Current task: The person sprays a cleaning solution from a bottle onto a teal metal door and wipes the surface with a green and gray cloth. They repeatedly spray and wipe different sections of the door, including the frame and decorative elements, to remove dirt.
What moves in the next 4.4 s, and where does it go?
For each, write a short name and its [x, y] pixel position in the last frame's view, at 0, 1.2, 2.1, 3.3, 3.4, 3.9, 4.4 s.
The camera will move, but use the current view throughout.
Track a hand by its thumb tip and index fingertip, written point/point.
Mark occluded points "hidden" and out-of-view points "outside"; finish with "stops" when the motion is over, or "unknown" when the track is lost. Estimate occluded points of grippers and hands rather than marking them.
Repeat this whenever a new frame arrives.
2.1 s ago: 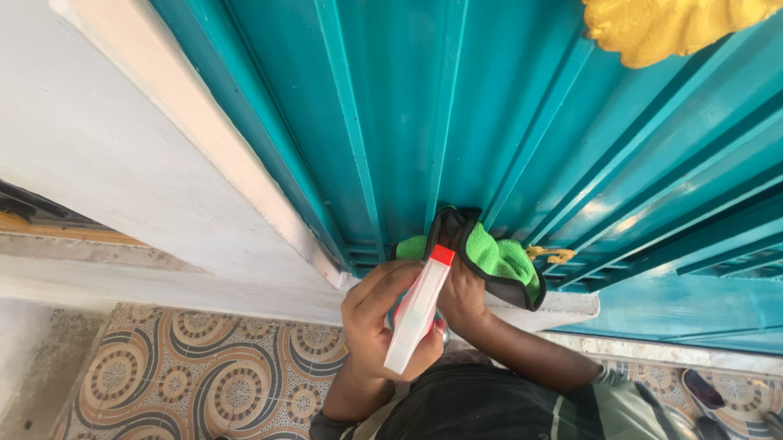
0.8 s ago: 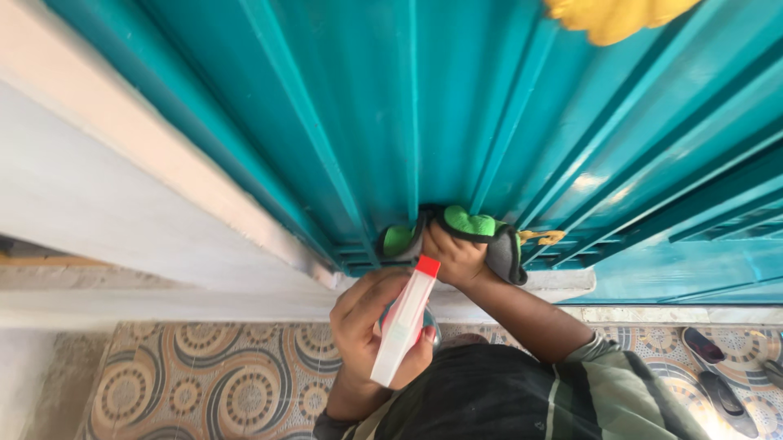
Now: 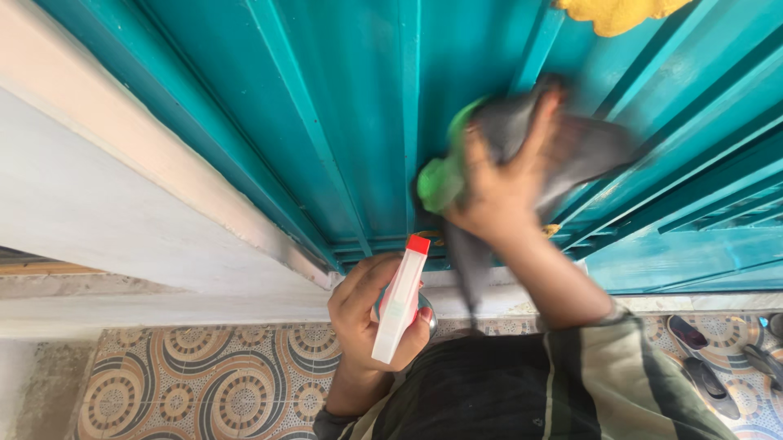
spray bottle with red nozzle: [403, 308] [414, 299] [417, 296] [425, 306] [425, 306] [426, 306] [419, 311]
green and gray cloth: [514, 159] [504, 145] [545, 150] [556, 95] [541, 108] [496, 230] [610, 71]
left hand: [421, 309]/[410, 256] [433, 303]/[418, 254] [436, 302]/[423, 251] [443, 313]/[432, 264] [444, 312]/[433, 263] [442, 311]/[436, 262] [435, 322]/[430, 268]
right hand: [466, 169]/[475, 132] [441, 177]/[449, 109] [547, 126]/[604, 70] [487, 90]/[527, 48] [463, 126]/[493, 95] [454, 241]/[475, 212] [564, 71]/outside

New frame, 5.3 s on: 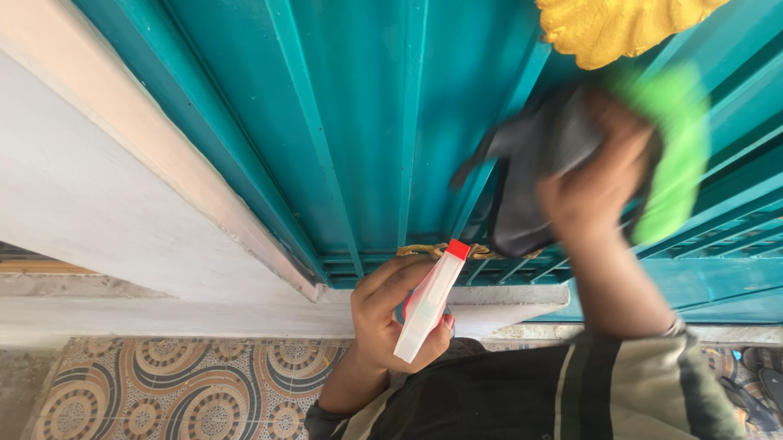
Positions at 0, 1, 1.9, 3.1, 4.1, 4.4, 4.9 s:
spray bottle with red nozzle: [426, 306] [439, 301] [438, 296] [448, 292] [448, 284] [446, 284] [416, 269]
green and gray cloth: [593, 159] [558, 199] [530, 230] [526, 236] [516, 270] [527, 204] [493, 263]
left hand: [444, 315]/[437, 262] [451, 309]/[445, 258] [454, 305]/[446, 256] [460, 300]/[456, 252] [463, 292]/[458, 247] [459, 296]/[453, 247] [430, 281]/[419, 238]
right hand: [552, 132]/[601, 109] [520, 175]/[551, 158] [480, 231]/[500, 211] [472, 239]/[497, 223] [460, 240]/[498, 207] [443, 199]/[490, 156] [447, 248]/[467, 210]

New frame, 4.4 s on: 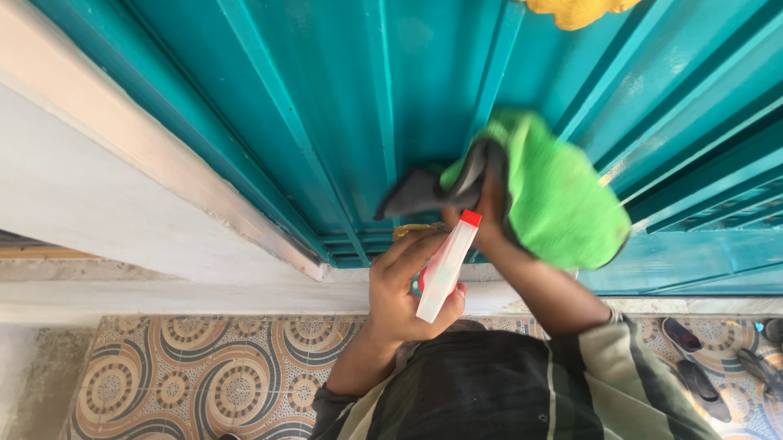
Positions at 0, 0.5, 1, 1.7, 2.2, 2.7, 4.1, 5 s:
spray bottle with red nozzle: [443, 271] [414, 257] [398, 256] [421, 282] [448, 274] [478, 271] [507, 294] [505, 301]
green and gray cloth: [532, 189] [496, 251] [510, 207] [508, 234] [477, 238] [418, 257] [349, 180] [313, 188]
left hand: [457, 283]/[449, 234] [429, 269]/[417, 226] [414, 264]/[400, 223] [438, 294]/[433, 242] [462, 286]/[446, 236] [480, 312]/[449, 242] [337, 110]/[281, 88] outside
right hand: [446, 186]/[493, 140] [449, 235]/[469, 196] [452, 228]/[464, 192] [470, 246]/[479, 228] [468, 275]/[471, 248] [459, 312]/[479, 249] [508, 339]/[483, 253] [517, 345]/[476, 267]

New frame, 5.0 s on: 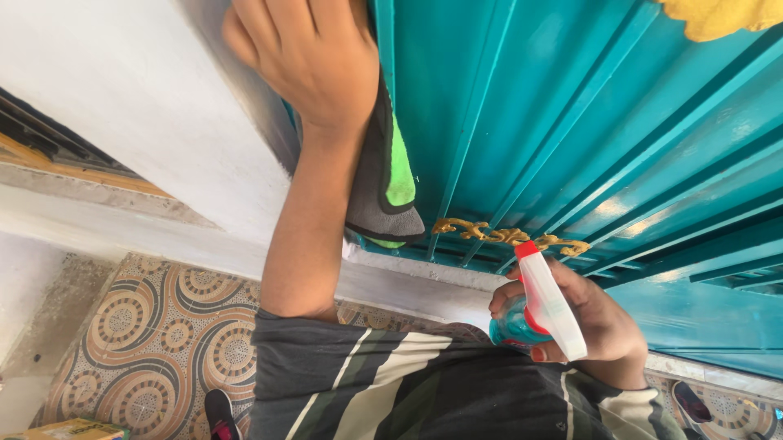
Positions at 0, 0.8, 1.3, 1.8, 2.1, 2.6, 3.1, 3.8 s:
spray bottle with red nozzle: [533, 315] [525, 304] [443, 278] [470, 278] [467, 250] [434, 184] [456, 115] [450, 150]
green and gray cloth: [379, 165] [360, 206] [365, 214] [342, 138] [324, 99] [307, 97] [320, 110] [335, 156]
left hand: outside [353, 163]/[346, 141] [353, 171]/[354, 153] outside [349, 102]/[339, 62] [328, 56]/outside [337, 76]/[326, 14] [356, 156]/[347, 126]
right hand: [537, 361]/[511, 277] [517, 356]/[493, 264] [447, 310]/[420, 257] [473, 329]/[440, 226] [481, 303]/[431, 196] [446, 232]/[393, 111] [473, 161]/[403, 11] [472, 189]/[423, 41]

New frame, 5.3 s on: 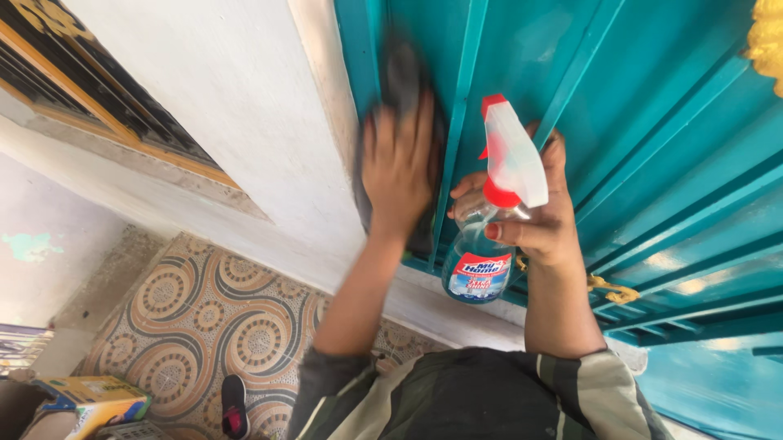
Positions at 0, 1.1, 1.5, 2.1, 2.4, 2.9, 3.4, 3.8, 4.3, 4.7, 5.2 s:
spray bottle with red nozzle: [493, 214] [492, 221] [492, 219] [481, 237] [497, 244] [500, 244] [509, 245] [514, 251] [511, 253] stops
green and gray cloth: [401, 141] [404, 199] [401, 112] [402, 163] [407, 219] [411, 124] [408, 222] [413, 149] [419, 109] [408, 221] [405, 143]
left hand: [433, 139]/[425, 104] [428, 197]/[425, 168] [435, 98]/[442, 47] [424, 163]/[434, 127] [423, 214]/[430, 190] [452, 82]/[455, 27] [423, 223]/[433, 198] [439, 146]/[453, 118] [438, 114]/[453, 74] [425, 231]/[431, 208] [431, 136]/[438, 106]
right hand: [494, 235]/[538, 127] [492, 236]/[526, 139] [489, 241]/[532, 130] [471, 256]/[551, 145] [489, 259]/[542, 169] [495, 262]/[525, 175] [505, 274]/[515, 184] [517, 280]/[518, 188] [514, 282]/[519, 187] [510, 279]/[513, 186] [508, 282]/[512, 191]

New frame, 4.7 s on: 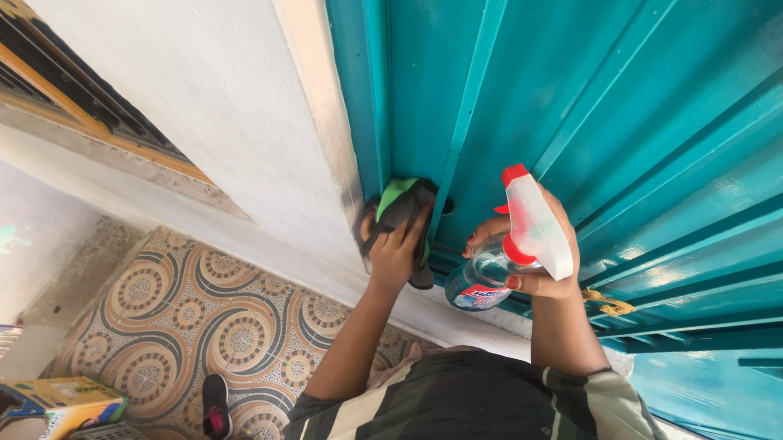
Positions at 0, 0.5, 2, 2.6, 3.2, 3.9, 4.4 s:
green and gray cloth: [404, 220] [400, 142] [416, 91] [396, 196] [417, 142] [417, 106] [425, 98]
left hand: [421, 231]/[427, 206] [427, 134]/[435, 102] [439, 102]/[440, 70] [411, 198]/[412, 187] [474, 150]/[446, 117] [483, 77]/[445, 36] [482, 73]/[445, 57]

